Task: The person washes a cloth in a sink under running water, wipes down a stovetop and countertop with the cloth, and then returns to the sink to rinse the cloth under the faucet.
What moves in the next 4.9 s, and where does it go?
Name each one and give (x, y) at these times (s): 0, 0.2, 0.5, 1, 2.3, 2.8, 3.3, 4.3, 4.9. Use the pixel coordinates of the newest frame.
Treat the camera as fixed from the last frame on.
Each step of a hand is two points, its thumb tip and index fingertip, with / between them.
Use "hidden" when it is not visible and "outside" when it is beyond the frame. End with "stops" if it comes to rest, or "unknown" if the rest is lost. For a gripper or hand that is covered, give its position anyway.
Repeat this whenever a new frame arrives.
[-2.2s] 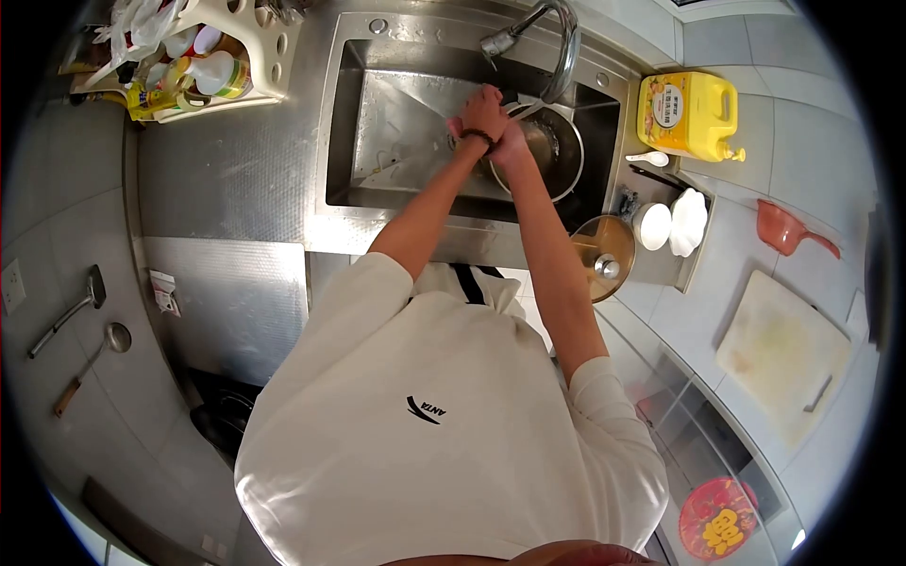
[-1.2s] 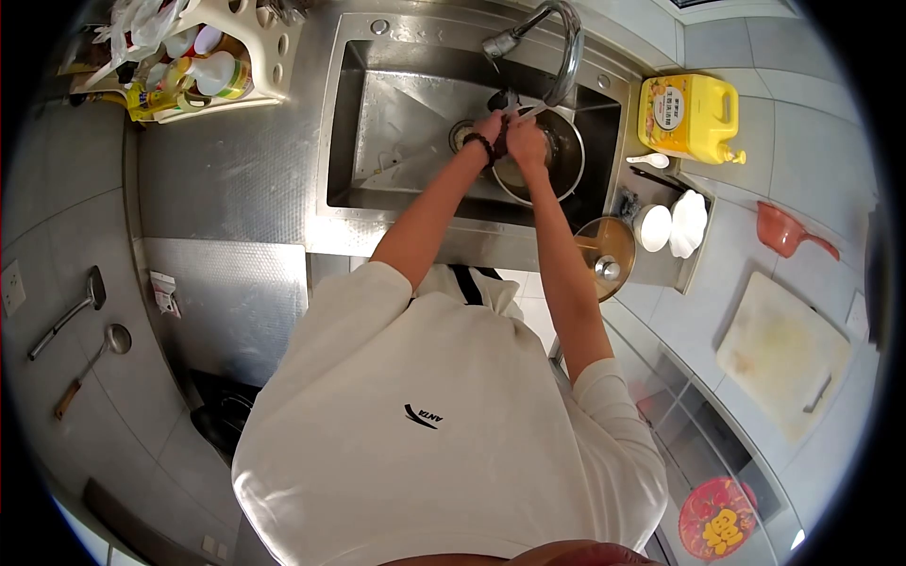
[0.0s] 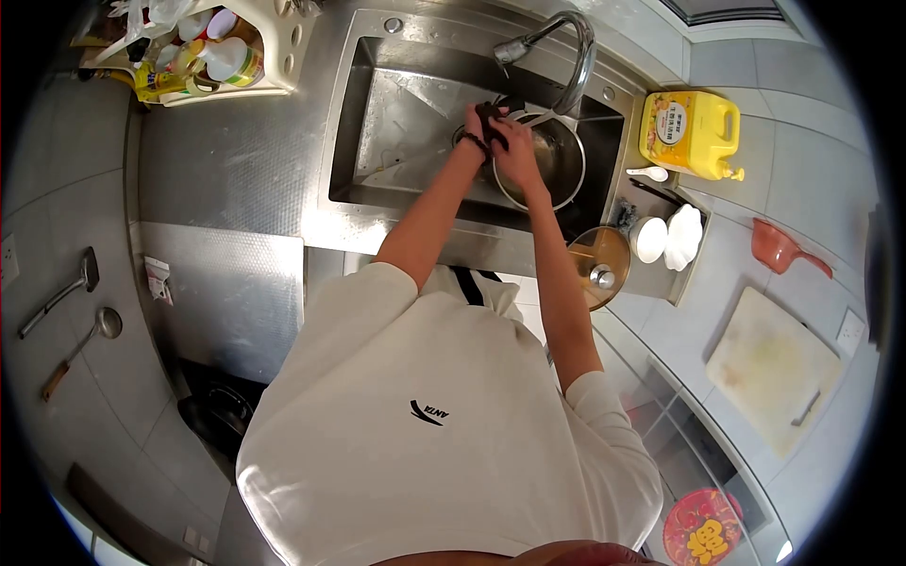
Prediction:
brown cloth: (493, 125) (506, 138) hidden hidden (520, 163) (526, 168) (526, 172) (539, 172) (539, 173)
left hand: (482, 103)/(506, 111) (505, 112)/(513, 117) (512, 117)/(503, 125) (506, 130)/(499, 119) (510, 65)/(495, 58) (502, 119)/(495, 125) (499, 117)/(490, 117) (513, 58)/(503, 43) (500, 127)/(492, 128)
right hand: (500, 135)/(499, 123) (523, 150)/(519, 141) (523, 152)/(513, 153) (511, 123)/(498, 117) (523, 146)/(517, 146) (531, 152)/(526, 150) (532, 156)/(526, 155) (546, 159)/(540, 156) (547, 160)/(541, 156)

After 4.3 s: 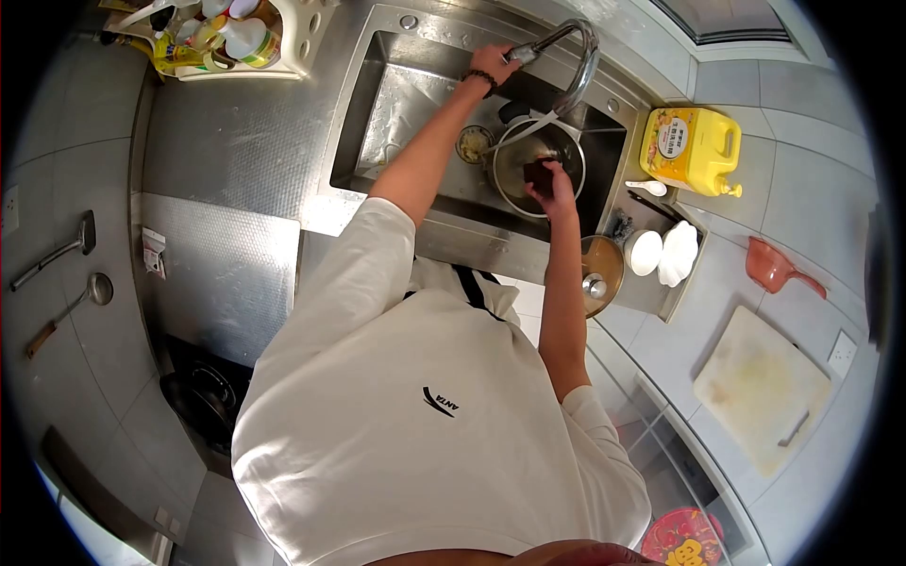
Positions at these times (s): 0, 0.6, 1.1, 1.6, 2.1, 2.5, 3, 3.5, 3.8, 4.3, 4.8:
brown cloth: (538, 175) (538, 177) (518, 143) (526, 151) (519, 151) (513, 150) (507, 149) (501, 146) (498, 145) stops
left hand: (521, 63)/(513, 47) (503, 130)/(495, 130) (528, 114)/(533, 131) (537, 125)/(526, 123) (511, 134)/(512, 124) (510, 122)/(499, 114) (503, 124)/(520, 138) (510, 115)/(505, 118) (516, 122)/(506, 109) (484, 112)/(478, 120) (514, 117)/(508, 130)
right hand: (546, 164)/(541, 160) (547, 164)/(542, 160) (526, 133)/(526, 127) (535, 144)/(529, 140) (514, 123)/(495, 117) (508, 113)/(496, 113) (510, 120)/(508, 129) (516, 125)/(501, 120) (507, 120)/(496, 114) (497, 115)/(489, 123) (521, 119)/(508, 124)

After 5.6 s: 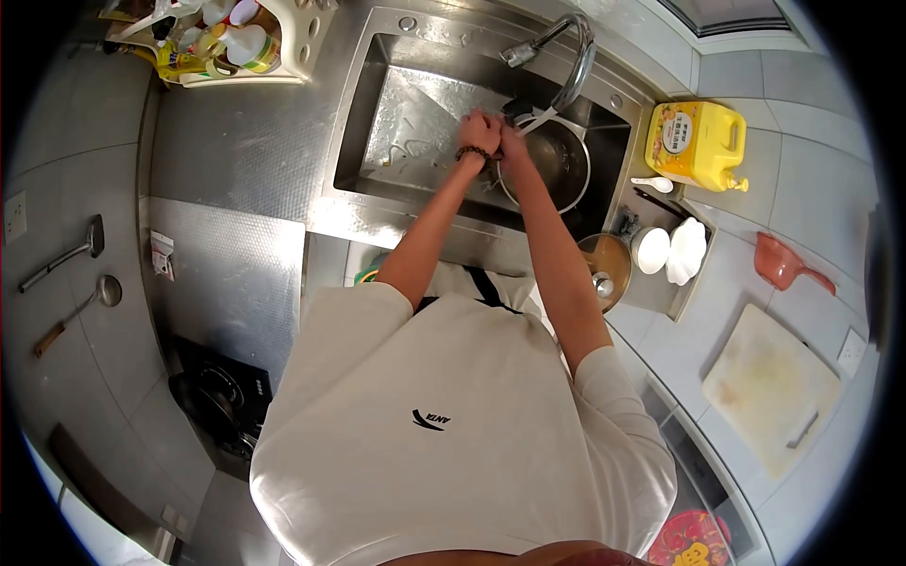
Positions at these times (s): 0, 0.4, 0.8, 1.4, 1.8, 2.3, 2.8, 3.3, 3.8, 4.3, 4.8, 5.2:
brown cloth: (497, 151) (498, 150) (499, 149) (501, 147) (516, 155) (516, 139) (487, 166) (435, 115) (455, 150) (441, 139) (465, 173) (453, 155)
left hand: (494, 118)/(484, 116) (507, 115)/(511, 127) (525, 125)/(521, 120) (499, 63)/(498, 58) (521, 52)/(520, 54) (511, 138)/(511, 155) (506, 133)/(489, 152) (388, 83)/(392, 108) (459, 178)/(459, 129) (440, 124)/(453, 124) (463, 166)/(485, 148) (444, 150)/(448, 144)
right hand: (495, 119)/(488, 121) (517, 121)/(510, 128) (527, 119)/(506, 118) (498, 128)/(501, 134) (518, 132)/(517, 145) (532, 129)/(525, 121) (485, 157)/(498, 132) (445, 144)/(454, 127) (450, 143)/(453, 136) (453, 151)/(459, 137) (478, 164)/(462, 157) (441, 172)/(454, 176)

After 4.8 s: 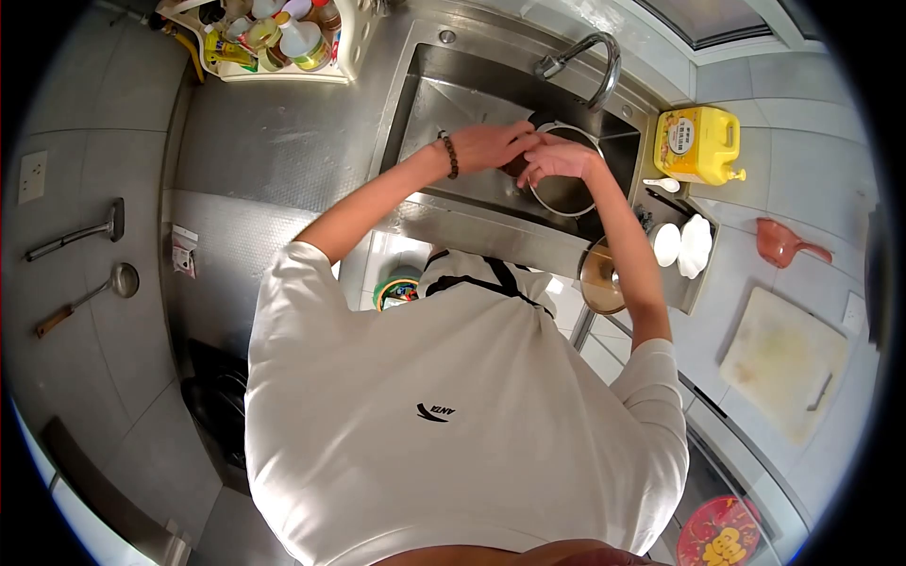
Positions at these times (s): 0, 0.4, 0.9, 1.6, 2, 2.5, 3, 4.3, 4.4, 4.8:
brown cloth: (517, 163) (502, 150) (489, 164) (510, 165) (546, 169) (503, 287) (415, 443) (323, 511) (318, 508) (295, 495)
left hand: (514, 157)/(534, 141) (493, 146)/(495, 141) (484, 182)/(476, 179) (498, 181)/(488, 181) (534, 191)/(531, 176) (499, 310)/(492, 309) (426, 445)/(420, 435) (335, 517)/(336, 512) (327, 515)/(331, 509) (291, 502)/(290, 504)
right hand: (529, 154)/(512, 150) (494, 162)/(505, 167) (500, 166)/(506, 165) (526, 169)/(530, 163) (537, 187)/(549, 167) (507, 293)/(495, 282) (411, 443)/(412, 434) (301, 511)/(302, 506) (298, 508)/(296, 502) (282, 480)/(280, 476)

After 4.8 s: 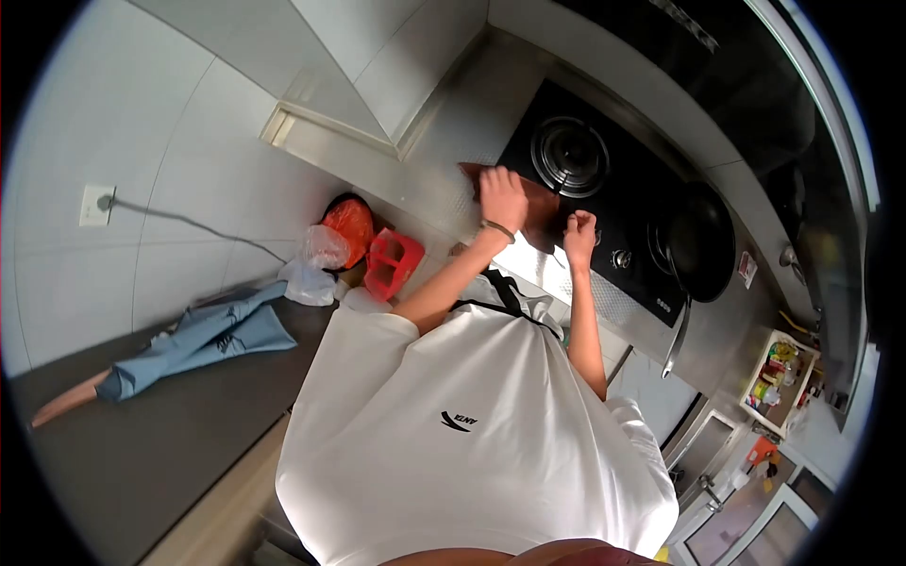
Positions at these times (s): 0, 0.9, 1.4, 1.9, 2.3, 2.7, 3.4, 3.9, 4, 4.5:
brown cloth: (524, 205) (498, 175) (508, 185) (504, 182) (501, 180) (502, 181) (515, 185) (519, 194) (521, 194) hidden
left hand: (521, 194)/(509, 180) (500, 204)/(502, 177) (529, 218)/(533, 193) unknown
right hand: (572, 216)/(575, 215) (568, 248)/(563, 248) (566, 208)/(561, 206) (548, 123)/(544, 108) (550, 124)/(543, 111) (571, 123)/(573, 122) (630, 295)/(628, 297) (624, 385)/(623, 387) (625, 391)/(624, 392) (623, 399)/(624, 401)

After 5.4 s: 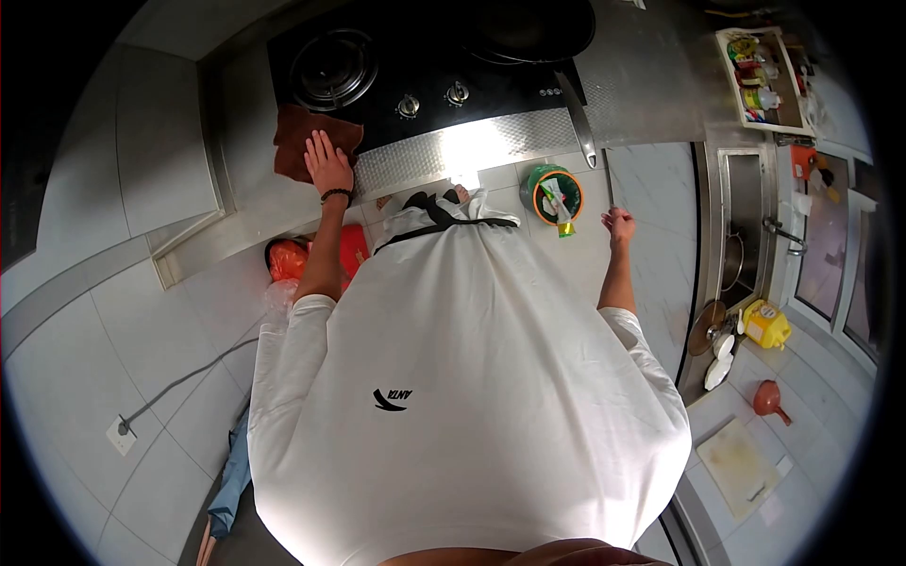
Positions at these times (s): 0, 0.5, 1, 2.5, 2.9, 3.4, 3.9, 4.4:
right hand: (613, 208)/(614, 209) (617, 199)/(611, 196) (603, 228)/(602, 229) (613, 211)/(610, 211) (623, 215)/(620, 215) (626, 214)/(619, 214) (784, 243)/(781, 245) (733, 196)/(728, 201)

